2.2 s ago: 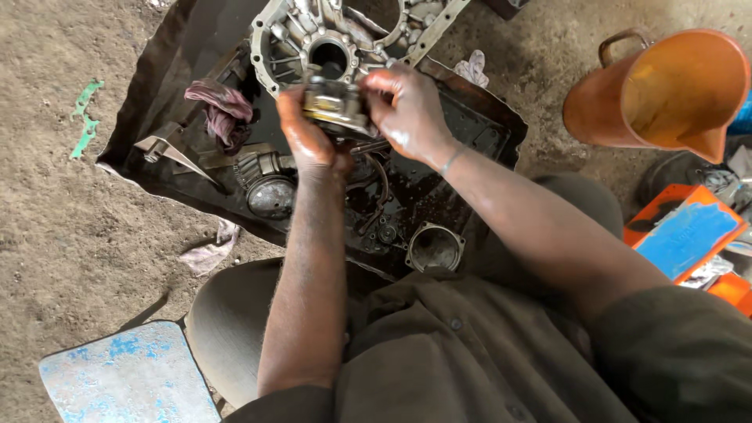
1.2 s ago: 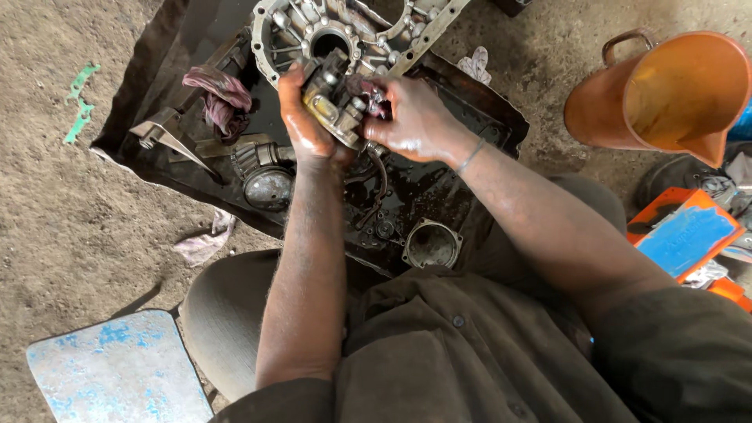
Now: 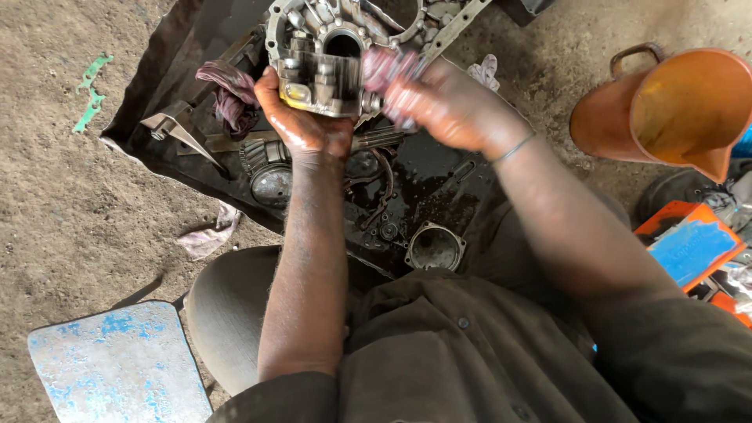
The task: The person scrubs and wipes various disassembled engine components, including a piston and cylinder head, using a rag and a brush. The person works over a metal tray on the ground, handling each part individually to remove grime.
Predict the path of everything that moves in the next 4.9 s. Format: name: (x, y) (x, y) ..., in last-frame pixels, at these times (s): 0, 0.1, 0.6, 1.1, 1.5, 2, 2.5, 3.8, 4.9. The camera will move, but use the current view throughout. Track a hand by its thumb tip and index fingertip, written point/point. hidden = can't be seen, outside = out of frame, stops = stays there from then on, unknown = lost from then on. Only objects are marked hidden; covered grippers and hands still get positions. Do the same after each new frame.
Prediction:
metal cylinder head with ports: (322, 82) (329, 78) (352, 78) (382, 50) (398, 55) (495, 147) (482, 212) (498, 243) (498, 243)
small maroon cleaning rag: (388, 75) (374, 78) (398, 52) (405, 122) (418, 104) (468, 92) (457, 127) hidden (434, 106)
round grooved metal piston: (273, 186) (273, 186) (273, 186) (273, 186) (273, 186) (273, 186) (273, 186) (299, 208) (413, 111)
left hand: (268, 72)/(304, 41) (274, 70)/(312, 47) (296, 79)/(301, 65) (326, 108)/outside (347, 65)/(340, 16) (427, 106)/(407, 120) (465, 202)/(454, 196) (297, 199)/(252, 173) (402, 103)/(420, 98)
right hand: (395, 82)/(375, 90) (370, 103)/(375, 81) (397, 68)/(392, 57) (399, 74)/(377, 82) (423, 61)/(409, 62) (475, 51)/(477, 49) (454, 133)/(472, 113) (445, 162)/(456, 151) (421, 131)/(425, 84)

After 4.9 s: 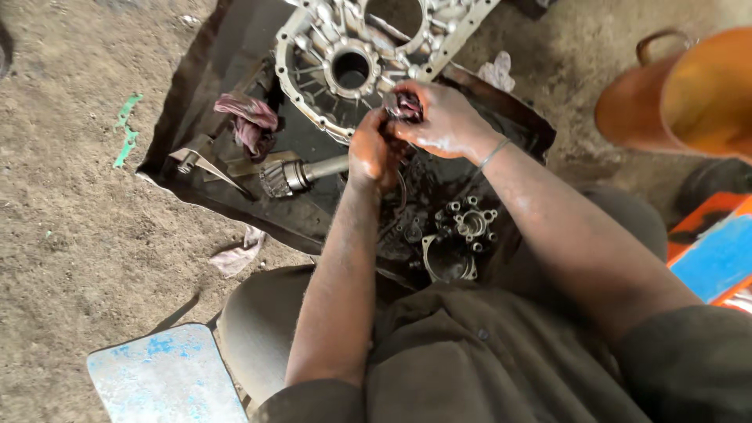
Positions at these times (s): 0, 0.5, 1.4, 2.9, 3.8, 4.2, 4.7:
small maroon cleaning rag: (407, 107) (381, 105) (415, 78) (390, 83) (377, 91) (388, 69) (398, 82)
round grooved metal piston: (391, 115) (365, 108) (348, 99) (391, 112) (371, 103) (372, 103) (393, 118)
left hand: (384, 110)/(401, 103) (366, 131)/(369, 118) (326, 104)/(343, 100) (361, 91)/(387, 112) (348, 101)/(373, 87) (330, 104)/(358, 86) (361, 87)/(396, 87)
right hand: (396, 132)/(395, 88) (386, 123)/(376, 98) (410, 98)/(405, 83) (394, 60)/(398, 86) (378, 98)/(384, 73) (398, 48)/(376, 56) (387, 57)/(377, 62)

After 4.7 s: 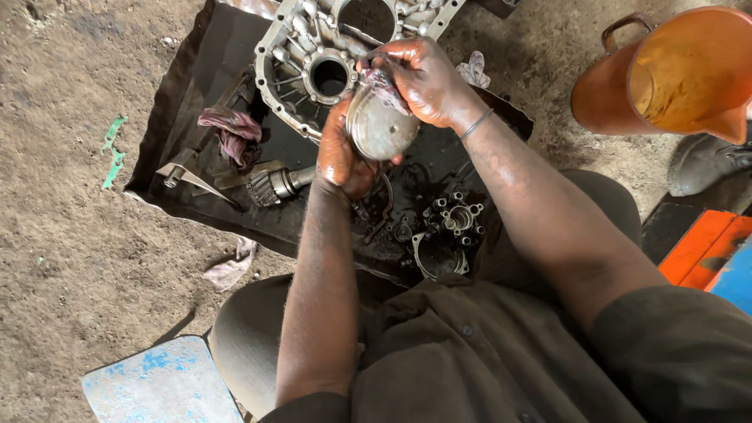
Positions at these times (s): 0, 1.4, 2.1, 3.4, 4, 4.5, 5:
small maroon cleaning rag: (383, 88) (369, 86) (348, 110) hidden hidden (363, 147) (354, 147)
round grooved metal piston: (382, 125) (385, 135) hidden (331, 125) (330, 124) (352, 128) (336, 111)
left hand: (347, 95)/(382, 94) (371, 109)/(386, 93) (333, 93)/(366, 83) (276, 114)/(321, 84) (282, 119)/(319, 82) (337, 117)/(351, 95) (305, 114)/(320, 92)
right hand: (371, 64)/(362, 70) (377, 71)/(369, 65) (370, 89)/(358, 95) (443, 137)/(460, 114) (423, 178)/(427, 173) (362, 104)/(380, 113) (374, 119)/(368, 128)

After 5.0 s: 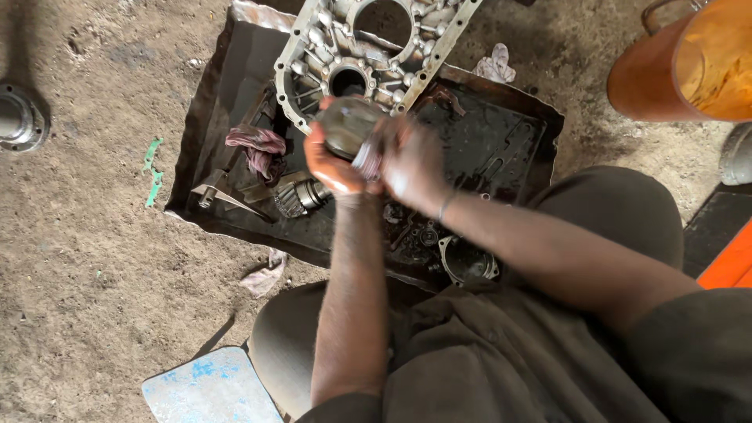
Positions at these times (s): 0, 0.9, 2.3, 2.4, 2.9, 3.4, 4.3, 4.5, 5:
small maroon cleaning rag: (369, 159) (368, 139) (389, 90) (391, 90) (400, 75) (402, 102) (380, 119) (383, 126) (393, 109)
round grooved metal piston: (350, 127) (357, 126) (391, 127) (392, 127) (384, 118) (369, 116) (371, 131) (366, 143) (372, 127)
left hand: (320, 132)/(334, 108) (321, 117)/(368, 96) (383, 131)/(392, 111) (400, 144)/(404, 127) (397, 134)/(394, 129) (386, 131)/(381, 125) (388, 145)/(382, 139) (393, 146)/(381, 138) (388, 139)/(379, 144)
right hand: (388, 131)/(382, 139) (366, 120)/(376, 121) (396, 71)/(387, 89) (398, 69)/(390, 75) (402, 76)/(397, 64) (402, 80)/(389, 91) (391, 115)/(385, 108) (373, 138)/(379, 137) (387, 108)/(386, 103)

